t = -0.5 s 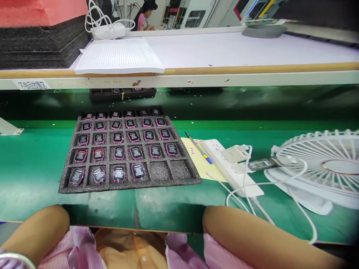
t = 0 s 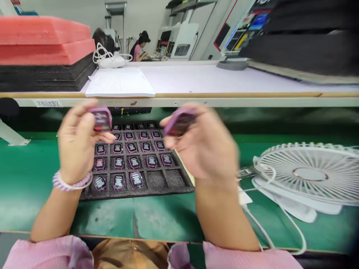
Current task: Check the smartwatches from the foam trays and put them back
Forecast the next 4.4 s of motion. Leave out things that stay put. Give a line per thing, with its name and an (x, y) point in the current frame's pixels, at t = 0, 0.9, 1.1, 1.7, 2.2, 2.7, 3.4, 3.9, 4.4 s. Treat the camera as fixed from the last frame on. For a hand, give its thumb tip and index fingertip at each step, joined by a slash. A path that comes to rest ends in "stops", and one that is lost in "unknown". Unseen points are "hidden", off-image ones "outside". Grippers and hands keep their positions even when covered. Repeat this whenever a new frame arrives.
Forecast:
purple smartwatch: (101, 120) (159, 178) (159, 178) (159, 178) (159, 178) (159, 178) (159, 178) hidden hidden
purple smartwatch: (180, 123) (171, 174) outside outside outside outside outside hidden hidden
black foam tray of purple smartwatches: (134, 158) (134, 158) (132, 161) (85, 191) (4, 188) outside outside hidden hidden
left hand: (96, 114)/(97, 105) (154, 190)/(152, 167) (112, 176)/(100, 153) outside outside outside outside unknown
right hand: (194, 117)/(179, 114) (180, 183)/(170, 166) (181, 167)/(174, 155) (133, 181)/(139, 190) (38, 211)/(42, 197) (54, 204)/(54, 192) (52, 208)/(51, 195) (104, 237)/(97, 209) outside

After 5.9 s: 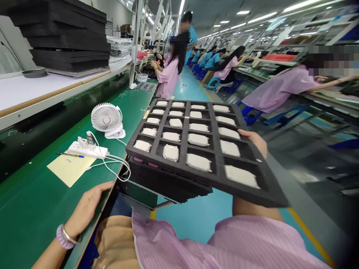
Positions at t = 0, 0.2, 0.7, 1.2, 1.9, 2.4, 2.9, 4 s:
black foam tray of white smartwatches: (133, 173) (107, 194) outside outside outside stops
left hand: (101, 189)/(115, 185) (51, 180)/(93, 180) outside outside outside outside outside outside

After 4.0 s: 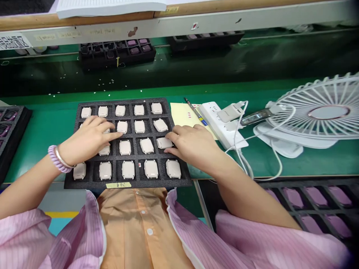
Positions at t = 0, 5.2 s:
right hand: (163, 147)/(168, 141) (189, 104)/(179, 97)

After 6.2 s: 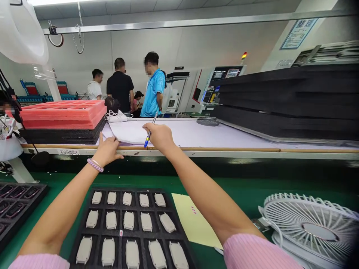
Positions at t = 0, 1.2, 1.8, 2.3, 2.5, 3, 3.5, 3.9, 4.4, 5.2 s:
blue ballpoint pen: (150, 131) (151, 188) (138, 185) (138, 197) (149, 193) (146, 196) (146, 193) stops
small white paper slip: (132, 134) (139, 214) (136, 208) (134, 208) (139, 215) (135, 218) stops
white pad of printed forms: (128, 131) (138, 133) stops
left hand: (121, 153)/(118, 145) (149, 265)/(145, 225) (144, 245)/(145, 220) (145, 246)/(144, 219) (146, 256)/(145, 223) (150, 264)/(142, 221) (152, 267)/(143, 223) (152, 267)/(143, 223) stops
right hand: (146, 131)/(141, 129) (137, 181)/(134, 185) (125, 197)/(126, 196) (123, 195)/(125, 195) (129, 195)/(129, 194) (132, 208)/(132, 207) stops

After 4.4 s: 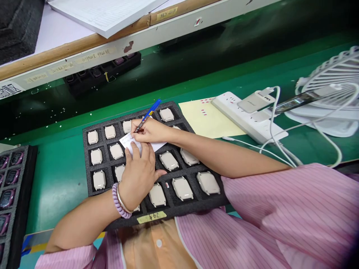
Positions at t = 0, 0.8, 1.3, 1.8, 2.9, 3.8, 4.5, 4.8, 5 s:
blue ballpoint pen: (147, 117) (149, 114) (148, 115) (148, 114) (170, 123) outside (118, 45) (118, 43) (132, 50)
small white paper slip: (140, 143) (140, 142) (141, 141) (142, 141) (145, 135) outside outside stops
white pad of printed forms: (109, 11) (109, 11) (109, 11) (109, 11) (109, 11) (109, 11) (87, 36) (87, 36) (95, 36)
left hand: (163, 170)/(150, 143) (163, 169)/(149, 143) (163, 169)/(149, 143) (163, 169)/(149, 143) (164, 171)/(154, 142) (184, 197)/(170, 157) stops
right hand: (135, 136)/(134, 136) (134, 134)/(135, 134) (135, 134)/(136, 133) (137, 131)/(138, 131) (150, 117)/(152, 120) outside (103, 38)/(109, 42) (103, 35)/(113, 36) (108, 41)/(122, 38)

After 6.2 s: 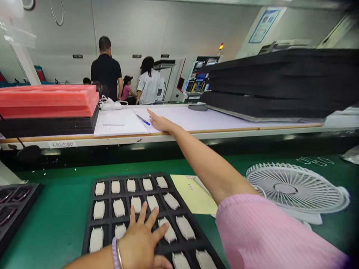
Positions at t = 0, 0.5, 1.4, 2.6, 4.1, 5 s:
white charging cable: (240, 214) (240, 214) (324, 251) hidden (183, 186) (182, 192)
left hand: (177, 268)/(169, 223) (165, 262)/(166, 223) (166, 232)/(163, 211) (250, 247)/(257, 237) (99, 192)/(100, 190) (102, 190)/(101, 192)
right hand: (151, 119)/(147, 108) (205, 211)/(194, 204) (281, 249)/(276, 249) unknown

